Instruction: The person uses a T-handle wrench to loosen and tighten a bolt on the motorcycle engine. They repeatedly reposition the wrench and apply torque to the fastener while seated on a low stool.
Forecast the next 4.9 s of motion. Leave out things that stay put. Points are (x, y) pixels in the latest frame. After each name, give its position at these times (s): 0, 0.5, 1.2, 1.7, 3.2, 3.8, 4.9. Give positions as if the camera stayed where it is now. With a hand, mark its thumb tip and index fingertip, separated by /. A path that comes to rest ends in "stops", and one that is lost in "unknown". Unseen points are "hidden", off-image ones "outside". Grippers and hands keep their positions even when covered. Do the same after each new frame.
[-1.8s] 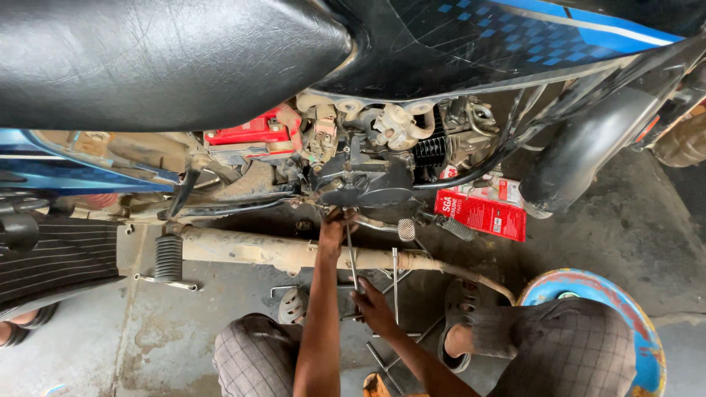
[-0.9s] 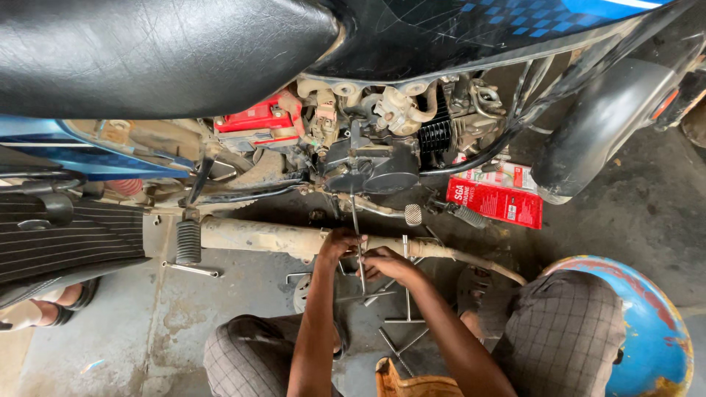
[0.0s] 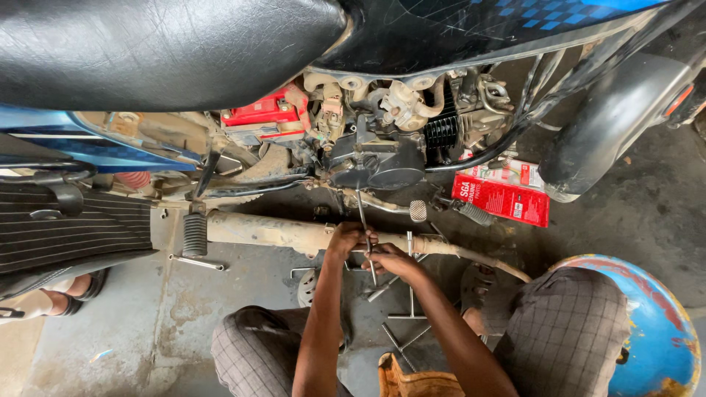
long steel T-handle wrench: (365, 234) (365, 234) (364, 233) (363, 232) (407, 257) (405, 236) (389, 235)
left hand: (377, 225)/(376, 225) (375, 225)/(366, 228) (376, 224)/(368, 232) (373, 226)/(372, 224) (404, 185)/(401, 171) (389, 179)/(386, 168) (388, 204)/(396, 195)
right hand: (356, 249)/(361, 247) (356, 249)/(359, 249) (355, 247)/(357, 250) (352, 262)/(371, 268) (400, 291)/(408, 299) (404, 267)/(414, 273) (391, 260)/(390, 269)

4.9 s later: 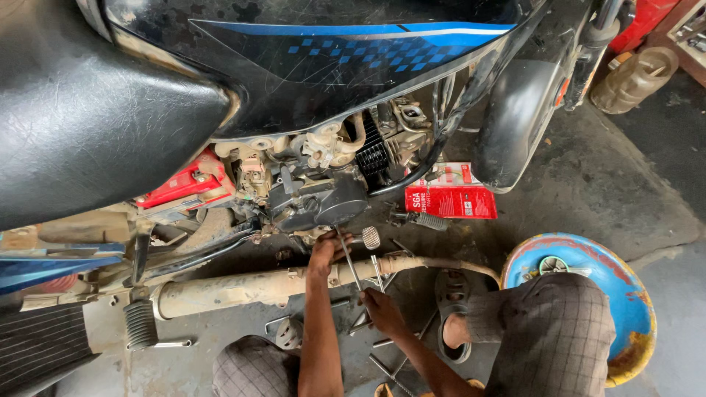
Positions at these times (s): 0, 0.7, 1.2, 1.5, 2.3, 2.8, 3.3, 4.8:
left hand: (342, 235)/(348, 225) (361, 257)/(361, 264) (362, 265)/(364, 263) (368, 259)/(368, 261) (364, 257)/(363, 262) (362, 248)/(362, 256) (374, 276)/(372, 277) (374, 279)/(377, 282)
right hand: (358, 290)/(360, 299) (340, 287)/(342, 289) (342, 291)/(341, 286) (347, 287)/(342, 284) (343, 287)/(343, 288) (362, 335)/(382, 311) (358, 309)/(363, 329) (365, 307)/(374, 304)

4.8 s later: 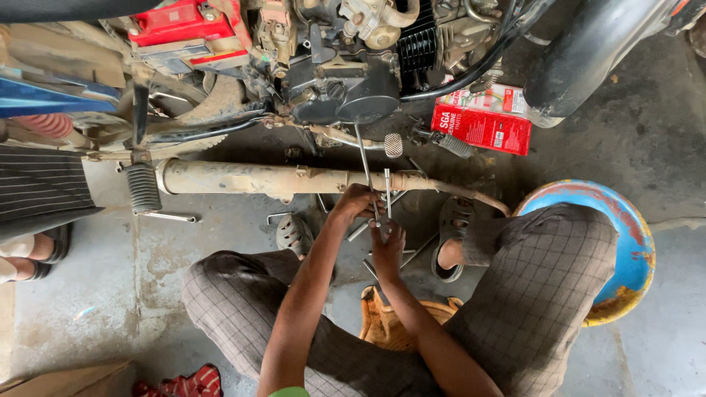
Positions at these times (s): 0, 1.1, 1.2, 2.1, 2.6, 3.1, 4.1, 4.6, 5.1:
long steel T-handle wrench: (367, 176) (362, 175) (363, 175) (360, 174) (362, 170) (359, 168) (383, 172) (381, 179) (383, 182)
left hand: (386, 190)/(388, 194) (380, 185)/(380, 190) (380, 185)/(380, 190) (377, 184)/(379, 188) (378, 179)/(383, 181) (366, 168)/(370, 167) (374, 116)/(369, 106) (377, 121)/(366, 105) (380, 116)/(379, 106)
right hand: (372, 215)/(381, 215) (368, 226)/(373, 222) (360, 224)/(384, 212) (378, 207)/(357, 217) (357, 212)/(377, 201) (359, 189)/(356, 212) (379, 205)/(384, 216) (376, 215)/(379, 227) (380, 224)/(385, 237)

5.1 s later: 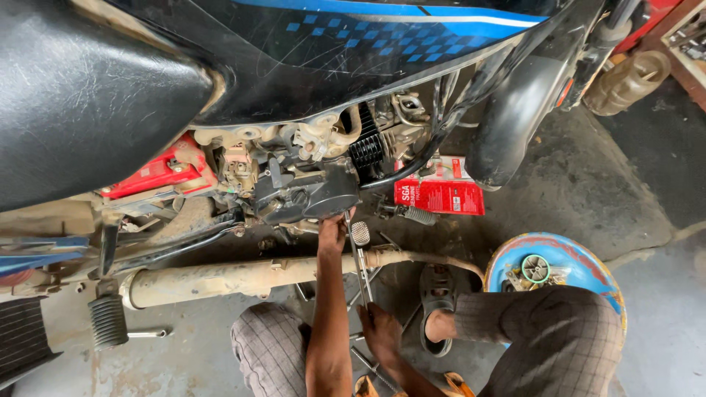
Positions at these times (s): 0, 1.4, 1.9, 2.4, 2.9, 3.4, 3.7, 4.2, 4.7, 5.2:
long steel T-handle wrench: (357, 265) (373, 244) (370, 244) (372, 255) (369, 246) stops
left hand: (345, 204)/(342, 195) (343, 203)/(341, 195) (344, 203)/(336, 194) (350, 237)/(357, 236) (391, 269)/(390, 268) (389, 261)/(388, 264) (388, 262)/(388, 262) (390, 257)/(390, 257) (391, 252)/(390, 253) (387, 251)/(389, 251)
right hand: (361, 307)/(368, 319) (382, 276)/(393, 283) (377, 271)/(380, 278) (411, 263)/(382, 266) (408, 266)/(386, 267) (389, 273)/(380, 289) (390, 281)/(383, 284) (389, 286)/(385, 289) (398, 281)/(392, 290) (395, 283)/(391, 283)

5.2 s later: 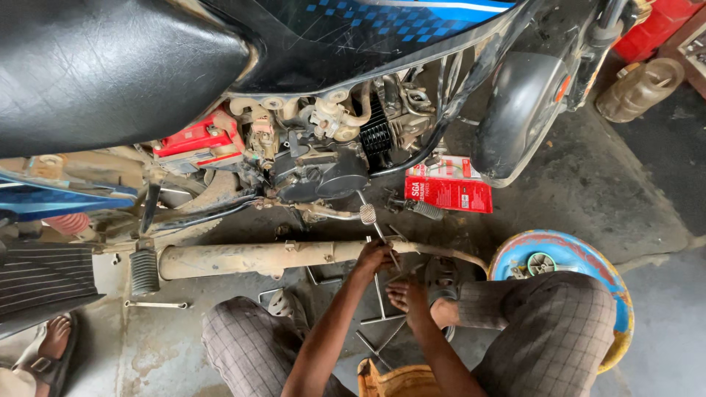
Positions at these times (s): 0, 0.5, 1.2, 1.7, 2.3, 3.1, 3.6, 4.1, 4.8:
long steel T-handle wrench: (379, 234) (379, 241) (359, 252) (359, 245) (362, 247) (367, 232) stops
left hand: (395, 240)/(397, 241) (398, 251)/(396, 251) (345, 210)/(340, 198) (353, 201)/(353, 192) (358, 226)/(353, 222) (388, 252)/(383, 259) (382, 246)/(386, 249) stops
right hand: (401, 269)/(398, 271) (400, 272)/(395, 273) (363, 285)/(353, 286) (361, 270)/(355, 268) (382, 263)/(365, 270) (367, 273)/(359, 272) (371, 269)/(369, 276) (372, 270)/(362, 275) (370, 257)/(359, 262)

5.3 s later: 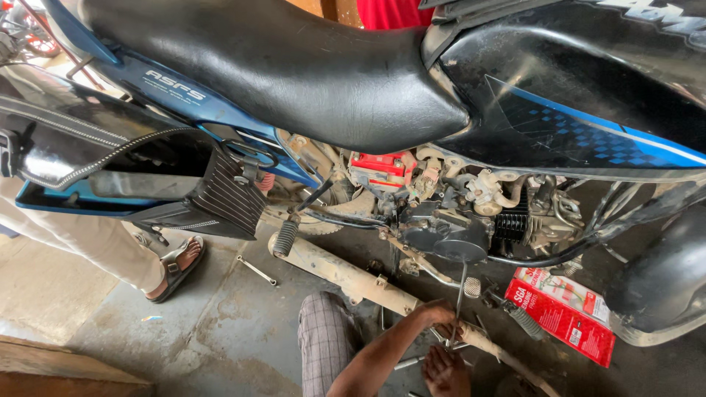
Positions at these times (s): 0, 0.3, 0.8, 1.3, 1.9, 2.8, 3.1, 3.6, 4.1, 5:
left hand: (464, 324)/(466, 329) (466, 324)/(468, 329) (460, 321)/(462, 324) (458, 321)/(459, 325) (462, 313)/(460, 314) (455, 315)/(461, 314) (462, 305)/(465, 310) (458, 309)/(462, 305) (463, 314)/(468, 310) (471, 311)/(464, 299)
right hand: (449, 336)/(436, 338) (436, 339)/(444, 351) (443, 343)/(458, 343) (463, 323)/(450, 311) (450, 323)/(440, 332) (435, 340)/(447, 336) (439, 353)/(459, 332) (441, 347)/(456, 340) stops

